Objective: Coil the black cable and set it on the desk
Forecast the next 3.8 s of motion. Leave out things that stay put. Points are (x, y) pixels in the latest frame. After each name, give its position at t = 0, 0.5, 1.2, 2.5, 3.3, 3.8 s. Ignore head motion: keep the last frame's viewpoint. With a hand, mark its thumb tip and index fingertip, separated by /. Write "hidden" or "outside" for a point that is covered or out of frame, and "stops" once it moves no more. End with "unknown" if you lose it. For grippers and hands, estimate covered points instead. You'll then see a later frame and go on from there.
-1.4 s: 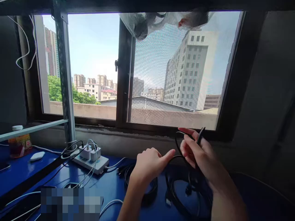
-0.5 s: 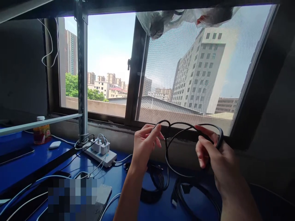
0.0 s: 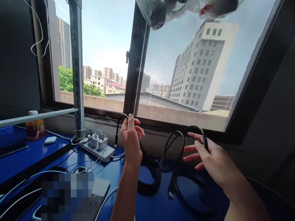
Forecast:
black HDMI cable: (167, 150) (170, 144) (165, 143) (166, 151) (162, 140) (174, 133)
left hand: (133, 106)/(137, 123) (152, 123)/(150, 130) (169, 119)/(165, 118) (165, 121)/(162, 152) (136, 105)/(137, 119) (111, 105)/(118, 116)
right hand: (193, 139)/(185, 134) (186, 123)/(186, 113) (165, 132)/(161, 123) (169, 130)/(160, 122) (193, 120)/(185, 114) (238, 119)/(221, 114)

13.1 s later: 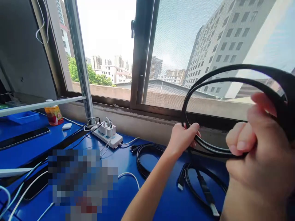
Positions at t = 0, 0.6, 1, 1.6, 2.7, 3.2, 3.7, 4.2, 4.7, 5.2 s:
black HDMI cable: (233, 110) (268, 119) (220, 124) (206, 113) (189, 127) (190, 129) (189, 134) (195, 132) (195, 134) (188, 139)
left hand: (196, 126)/(199, 137) (204, 134)/(211, 160) (207, 140)/(211, 175) (167, 119)/(172, 114) (158, 101)/(157, 121) (160, 97)/(158, 118) (165, 96)/(166, 118) (170, 96)/(165, 99) (193, 96)/(188, 110) (193, 106)/(184, 113)

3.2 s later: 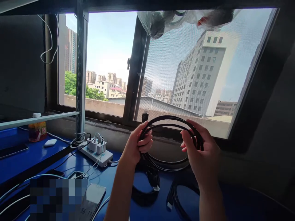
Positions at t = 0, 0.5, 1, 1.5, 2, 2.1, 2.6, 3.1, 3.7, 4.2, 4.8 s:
black HDMI cable: (171, 144) (170, 149) (175, 147) (175, 148) (170, 153) (170, 154) (168, 158) (170, 167) (166, 163) (178, 169) (180, 155)
left hand: (149, 119)/(148, 135) (152, 119)/(153, 136) (156, 118)/(154, 120) (170, 121)/(169, 129) (171, 127)/(167, 131) (171, 129)/(167, 134) (177, 135)/(170, 132) (181, 145)/(173, 134) (174, 140)/(172, 132) (178, 131)/(177, 131) (162, 147)/(163, 154)
right hand: (181, 129)/(182, 122) (183, 130)/(181, 124) (188, 128)/(184, 124) (185, 127)/(185, 125) (174, 131)/(176, 126) (172, 134)/(173, 125) (168, 137)/(166, 135) (169, 141)/(166, 140) (171, 132)/(162, 133) (172, 141)/(176, 138) (190, 131)/(201, 137)

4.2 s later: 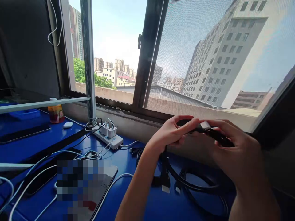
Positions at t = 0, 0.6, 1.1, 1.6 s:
black HDMI cable: (196, 158) (196, 144) (155, 156) (153, 160)
left hand: (199, 118)/(195, 118) (175, 135)/(176, 141) (139, 150)/(138, 142) (138, 153)/(140, 147)
right hand: (194, 127)/(196, 126) (214, 119)/(225, 126) (162, 145)/(164, 143) (160, 148)/(162, 147)

